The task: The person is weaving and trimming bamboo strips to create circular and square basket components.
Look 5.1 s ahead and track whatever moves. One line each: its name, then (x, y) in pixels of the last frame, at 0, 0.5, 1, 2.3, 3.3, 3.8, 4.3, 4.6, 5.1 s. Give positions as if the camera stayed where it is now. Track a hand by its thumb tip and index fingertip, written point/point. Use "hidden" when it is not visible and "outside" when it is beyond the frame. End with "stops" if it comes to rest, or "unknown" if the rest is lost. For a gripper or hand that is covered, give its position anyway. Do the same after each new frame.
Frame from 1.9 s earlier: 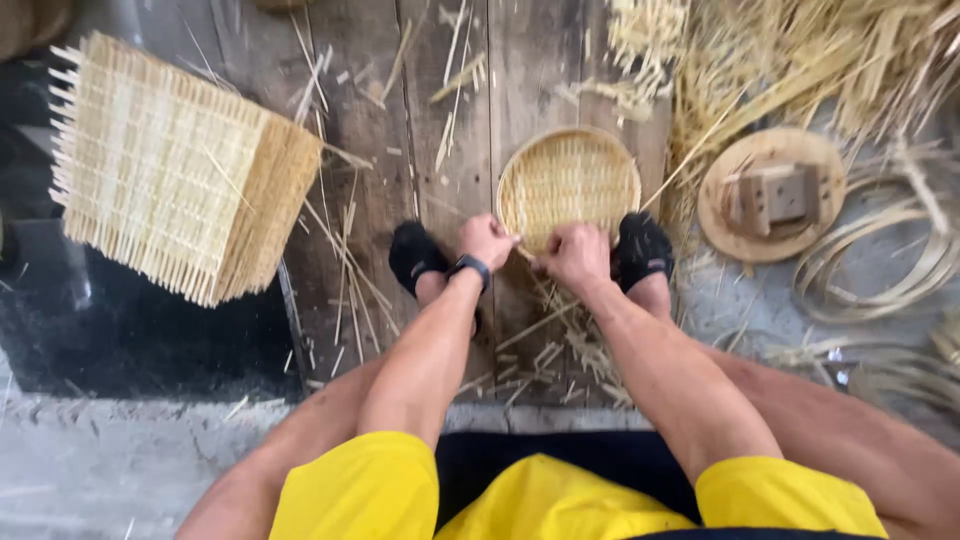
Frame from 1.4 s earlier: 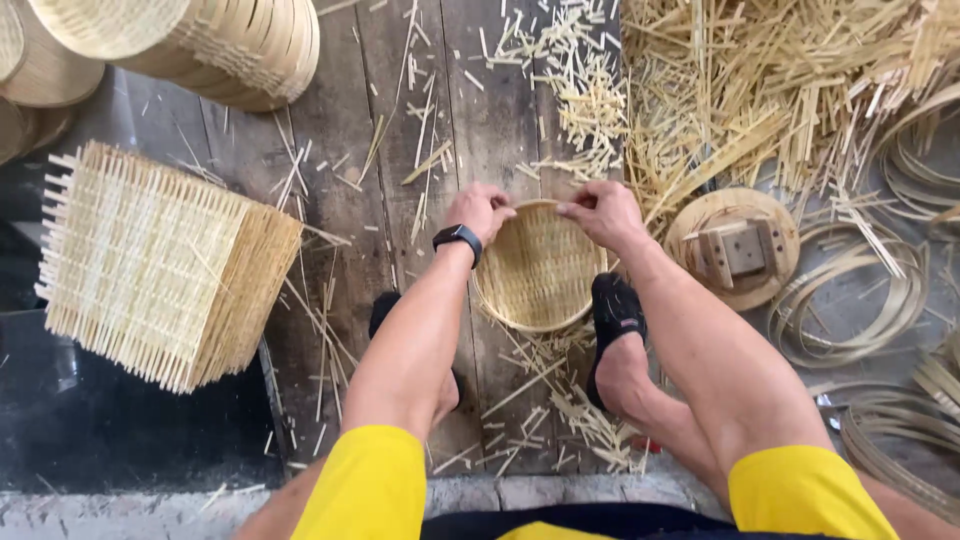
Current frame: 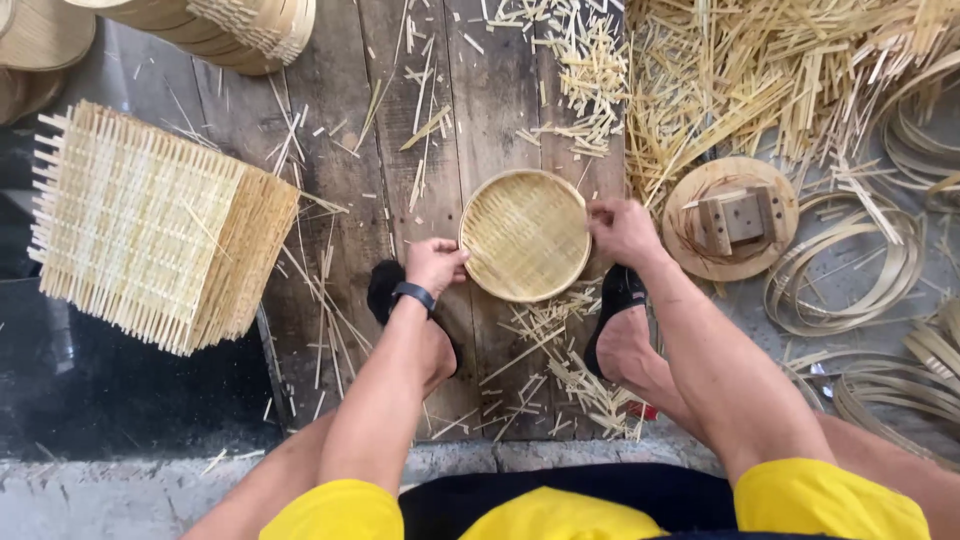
round woven bamboo tray: (525, 235) (516, 209) (512, 155) (507, 186) (476, 182) (473, 198) (481, 182) (494, 199) (498, 212)
left hand: (465, 245)/(458, 242) (459, 226)/(448, 217) (516, 208)/(507, 192) (517, 257)/(497, 258) (509, 264)/(496, 256) (501, 267)/(487, 264) (485, 230)/(473, 219) (441, 235)/(438, 238) (447, 241)/(438, 245)
right hand: (584, 225)/(589, 212) (597, 208)/(588, 208) (554, 204)/(560, 185) (548, 255)/(549, 246) (531, 237)/(557, 231) (520, 258)/(524, 246) (553, 203)/(567, 198) (558, 199)/(559, 171) (552, 210)/(565, 193)

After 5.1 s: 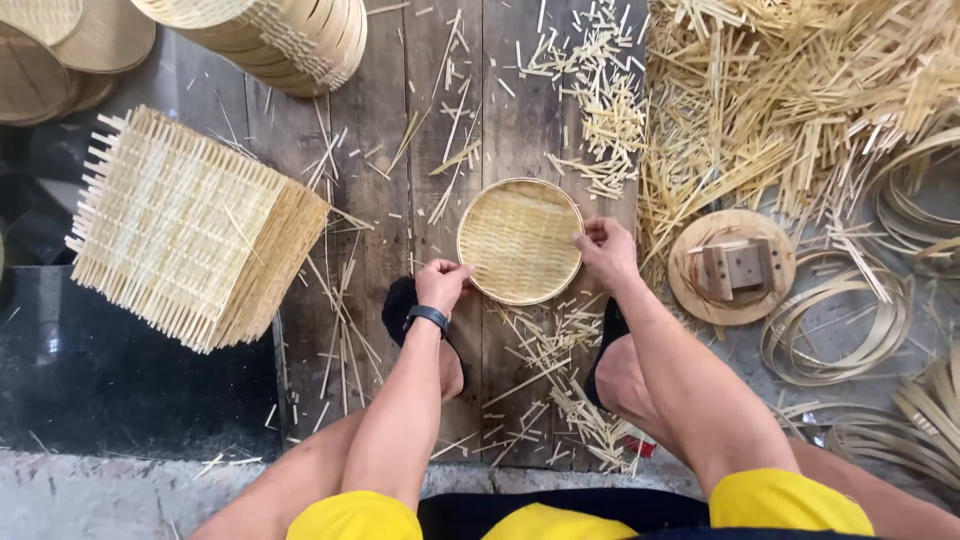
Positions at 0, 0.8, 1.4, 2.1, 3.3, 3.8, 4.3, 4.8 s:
round woven bamboo tray: (521, 241) (408, 121) hidden hidden hidden hidden hidden hidden
round wooden mold with block handle: (732, 267) (732, 267) (777, 265) (544, 197) (570, 193) (577, 188) hidden hidden
woven bamboo mat: (177, 228) (177, 228) (177, 228) (177, 228) (180, 240) (155, 206) (539, 222) (542, 212)
left hand: (471, 265)/(461, 268) (374, 209)/(367, 190) (417, 230)/(417, 227) (483, 214)/(477, 187) (295, 230)/(306, 244) (200, 232)/(195, 235) (518, 300)/(515, 295) (474, 225)/(467, 223)
right hand: (572, 242)/(585, 228) (653, 238)/(637, 247) (740, 267)/(861, 258) (610, 208)/(593, 199) (589, 212)/(604, 195) (609, 219)/(616, 226) (617, 223)/(621, 219) (627, 214)/(641, 204)

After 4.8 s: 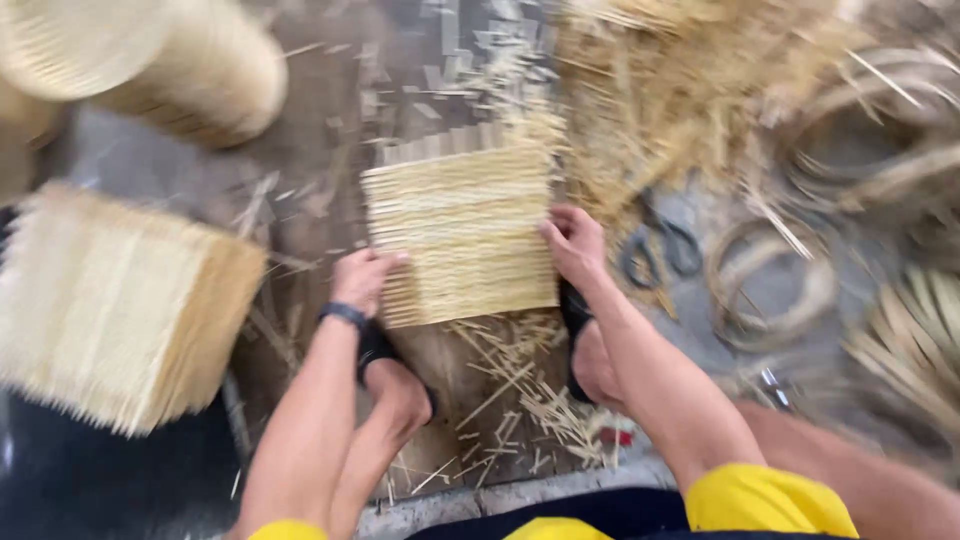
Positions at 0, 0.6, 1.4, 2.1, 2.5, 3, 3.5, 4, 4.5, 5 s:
thin bamboo hoop: hidden (764, 264) (684, 248) (560, 370) (482, 249) (492, 266) (462, 234) (455, 239) stops
left hand: (404, 256)/(398, 255) (345, 236)/(311, 224) (632, 250)/(646, 188) (454, 202)/(489, 289) (367, 202)/(400, 225) (387, 183)/(392, 213) (376, 220)/(372, 225) (390, 250)/(381, 241) (390, 252)/(382, 247) (389, 252)/(383, 249)
right hand: (544, 222)/(555, 211) (711, 276)/(725, 269) (738, 192)/(723, 160) (494, 285)/(494, 289) (615, 157)/(561, 174) (585, 177)/(564, 216) (533, 215)/(537, 208) (515, 225)/(522, 214) stops

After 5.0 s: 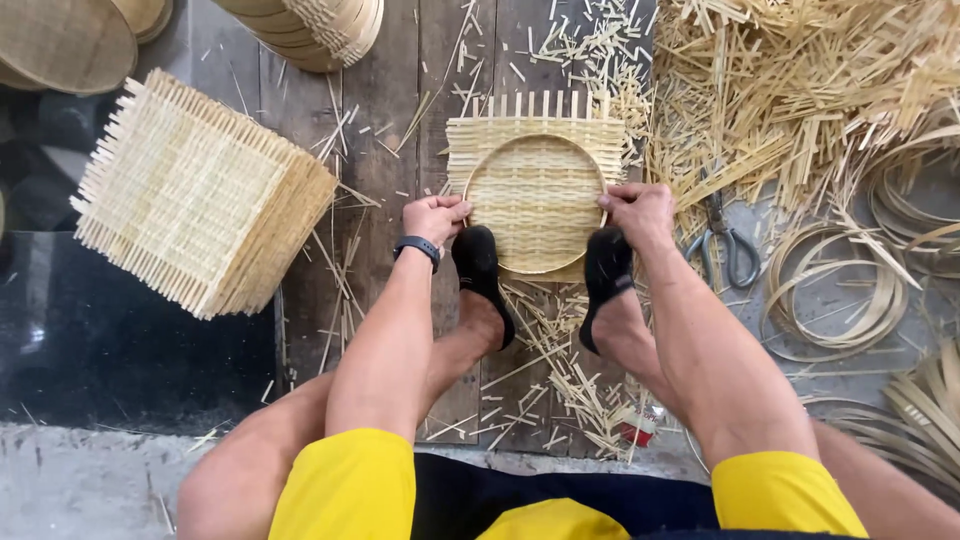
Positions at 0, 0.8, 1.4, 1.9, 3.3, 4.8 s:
round wooden mold with block handle: hidden hidden hidden (575, 173) (596, 215) (590, 220)
woven bamboo mat: (535, 192) (556, 161) (543, 194) (642, 122) (664, 188) (643, 198)
thin bamboo hoop: (535, 204) (545, 206) (535, 225) (580, 162) (596, 215) (588, 225)
large metal scissors: (720, 237) (720, 237) (720, 237) (720, 237) (730, 243) (668, 218)
left hand: (467, 204)/(461, 201) (531, 141)/(536, 145) (535, 149)/(521, 162) (577, 176)/(554, 146) (606, 246)/(599, 165) (613, 268)/(606, 178)
right hand: (601, 199)/(611, 188) (510, 268)/(504, 223) (549, 153)/(551, 171) (846, 158)/(846, 158) (704, 257)/(716, 264) (663, 238)/(699, 220)

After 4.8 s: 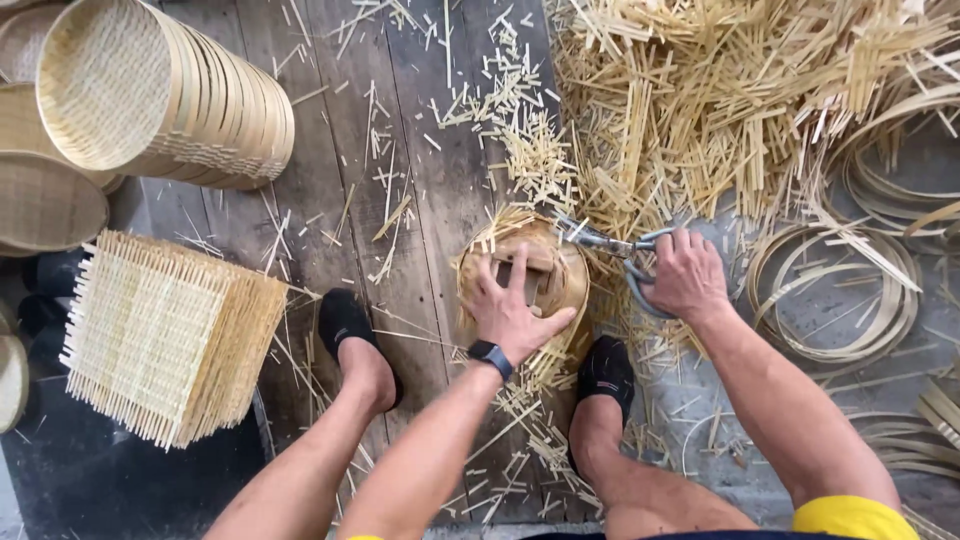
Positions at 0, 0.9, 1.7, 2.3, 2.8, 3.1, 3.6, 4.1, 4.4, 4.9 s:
large metal scissors: (627, 252) (622, 252) (603, 250) (594, 242) (618, 249) (611, 242) (625, 250) (609, 250) (623, 243) (653, 259)
left hand: (564, 321)/(530, 237) (574, 285)/(519, 236) (540, 330)/(556, 278) (563, 295)/(500, 241) (551, 325)/(541, 248) (567, 298)/(543, 258) (571, 307)/(556, 272) (555, 334)/(568, 303) (539, 340)/(562, 316) (541, 341)/(568, 325)
right hand: (628, 273)/(668, 246) (632, 267)/(667, 247) (631, 260)/(653, 238) (618, 251)/(635, 227) (643, 243)/(650, 239) (640, 261)/(662, 234) (654, 248)/(663, 239) (641, 248)/(651, 233) (655, 248)/(666, 258) (651, 260)/(666, 268)

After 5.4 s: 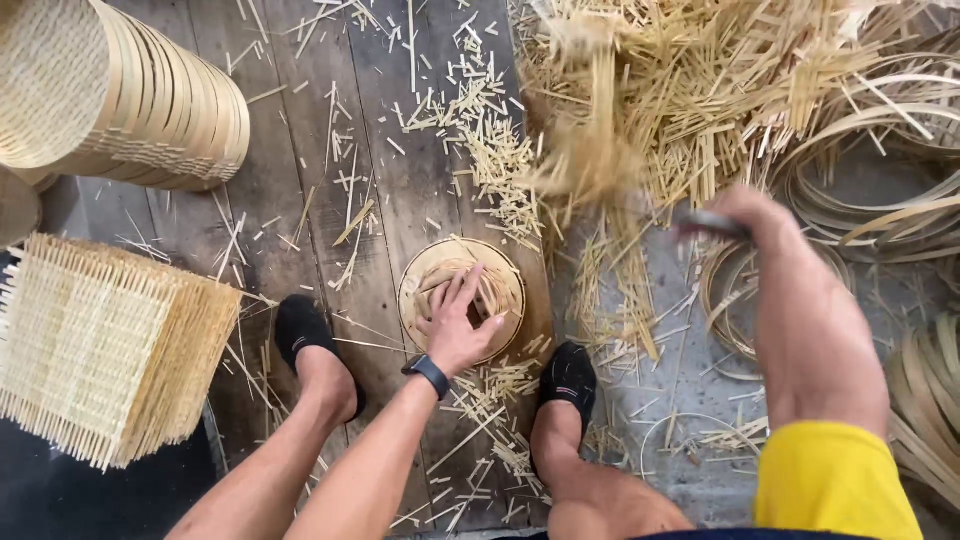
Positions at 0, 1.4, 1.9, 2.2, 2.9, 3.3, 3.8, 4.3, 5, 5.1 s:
round wooden mold with block handle: (462, 299) (486, 316) (496, 310) (485, 290) (470, 331) (463, 331) (623, 261) (601, 270) (490, 306) (501, 310)
woven bamboo mat: (462, 300) (487, 317) (496, 313) (486, 292) (470, 330) (472, 319) (473, 310) (438, 268) outside outside
thin bamboo hoop: (462, 300) (487, 317) (496, 313) (486, 292) (470, 330) (473, 322) (473, 310) (438, 268) outside outside
large metal scissors: (698, 224) (598, 278) stops
left hand: (497, 322)/(477, 266) (434, 254)/(430, 256) (439, 296)/(432, 295) (462, 342)/(468, 336) (401, 309)/(434, 304) (396, 311)/(420, 314) (428, 287)/(408, 273) (463, 336)/(464, 318) outside/(1, 126) (11, 144)/(19, 139)
right hand: (670, 240)/(685, 240) (551, 303)/(561, 301) (554, 308)/(556, 308) (523, 326)/(521, 333) (494, 364)/(429, 310) (468, 376)/(439, 309) (639, 293)/(665, 238) (640, 290)/(614, 254) (552, 297)/(533, 294) (550, 304)/(539, 290)

